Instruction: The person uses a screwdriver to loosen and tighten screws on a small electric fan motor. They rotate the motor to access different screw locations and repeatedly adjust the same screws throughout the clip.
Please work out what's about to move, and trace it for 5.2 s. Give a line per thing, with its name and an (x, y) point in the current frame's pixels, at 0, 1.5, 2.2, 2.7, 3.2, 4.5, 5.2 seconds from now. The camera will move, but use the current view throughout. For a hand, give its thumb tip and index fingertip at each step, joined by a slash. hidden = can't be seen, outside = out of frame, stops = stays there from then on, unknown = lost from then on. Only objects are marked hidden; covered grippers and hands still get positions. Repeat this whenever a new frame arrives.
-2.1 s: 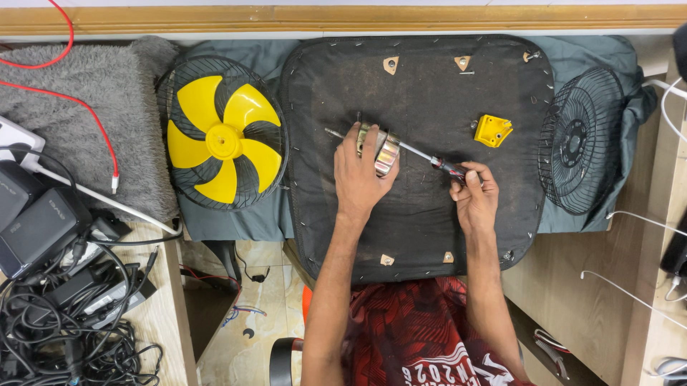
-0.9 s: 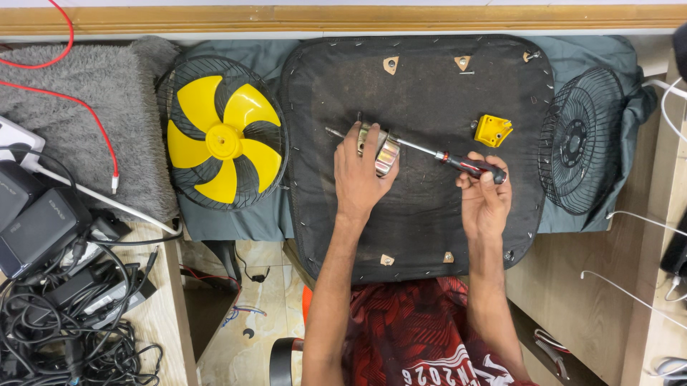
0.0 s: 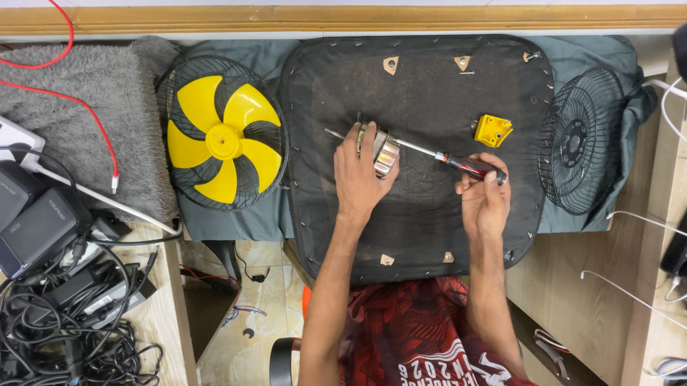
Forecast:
right hand: (492, 173)/(487, 155) (476, 176)/(494, 160) (477, 176)/(498, 157) (477, 169)/(496, 153) (487, 160)/(497, 150) (481, 168)/(504, 149) (478, 176)/(503, 158)

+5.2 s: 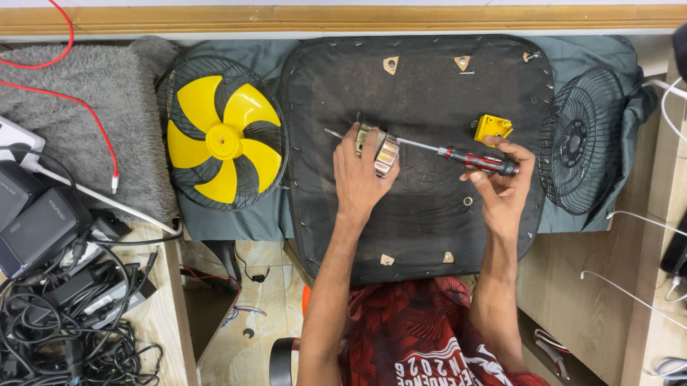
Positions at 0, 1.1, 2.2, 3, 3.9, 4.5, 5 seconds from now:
right hand: (478, 175)/(503, 157) (495, 156)/(493, 151) (488, 166)/(498, 147) (487, 172)/(508, 147) (483, 174)/(496, 152) (485, 162)/(494, 142) (486, 163)/(494, 141)

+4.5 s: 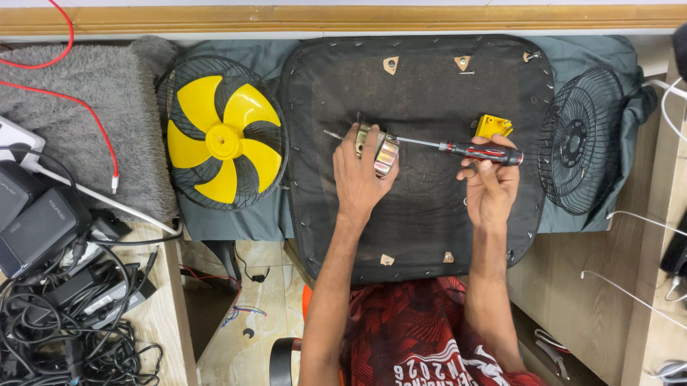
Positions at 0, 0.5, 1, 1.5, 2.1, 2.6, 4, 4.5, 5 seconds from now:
red and black screwdriver: (458, 148) (461, 150) (460, 153) (457, 155) (471, 179) (461, 182) (463, 173) (451, 180) (442, 179)
left hand: (392, 154)/(374, 128) (392, 155)/(373, 127) (393, 155)/(373, 128) (392, 155)/(373, 128) (380, 185)/(352, 164) (391, 181)/(338, 151) (400, 151)/(353, 129) (360, 171)/(341, 143) (358, 175)/(343, 157)
right hand: (486, 162)/(494, 142) (486, 163)/(494, 141) (486, 157)/(489, 152) (485, 157)/(491, 161) (511, 185)/(508, 170) (500, 179)/(493, 171) (503, 173)/(493, 166) (492, 183)/(484, 171) (478, 181)/(473, 168)

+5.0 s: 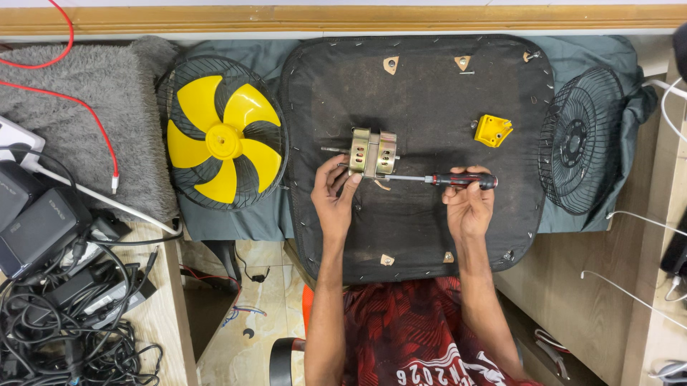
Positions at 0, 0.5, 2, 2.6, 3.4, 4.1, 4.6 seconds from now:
red and black screwdriver: (442, 180) (444, 174) (445, 168) stops
left hand: (358, 176)/(343, 158) (361, 176)/(342, 158) (362, 175)/(345, 157) (363, 175)/(343, 156) (362, 178)/(360, 172) (363, 168)/(353, 163) (362, 169)/(344, 144)
right hand: (478, 182)/(473, 169) (478, 177)/(479, 160) (480, 169)/(487, 148) (487, 166)/(486, 152) (489, 168)/(486, 147) (488, 169)/(489, 144) (490, 173)/(494, 147)

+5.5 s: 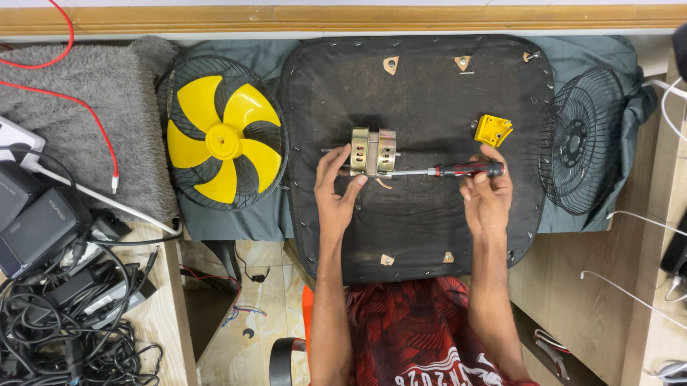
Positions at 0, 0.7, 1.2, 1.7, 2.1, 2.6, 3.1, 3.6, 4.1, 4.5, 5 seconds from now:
left hand: (367, 174)/(349, 146) (365, 169)/(350, 145) (363, 170)/(350, 146) (363, 173)/(350, 146) (362, 174)/(349, 148) (361, 175)/(323, 152) (367, 169)/(333, 142) stops
right hand: (480, 172)/(486, 147) (479, 181)/(490, 151) (478, 179)/(486, 157) (482, 180)/(486, 155) (478, 187)/(487, 161) (478, 184)/(487, 160) (480, 184)/(485, 161) (479, 182)/(488, 162) (478, 194)/(487, 167) (478, 193)/(488, 166) (477, 187)/(487, 162)

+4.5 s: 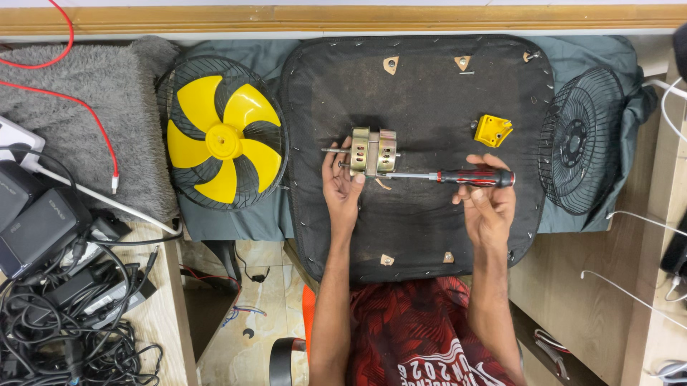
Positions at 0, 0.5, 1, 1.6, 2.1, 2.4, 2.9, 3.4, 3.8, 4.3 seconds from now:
left hand: (362, 173)/(335, 144) (362, 173)/(336, 144) (362, 170)/(336, 142) (362, 170)/(335, 144) (365, 174)/(336, 145) (361, 169)/(339, 142) (367, 160)/(349, 134) stops

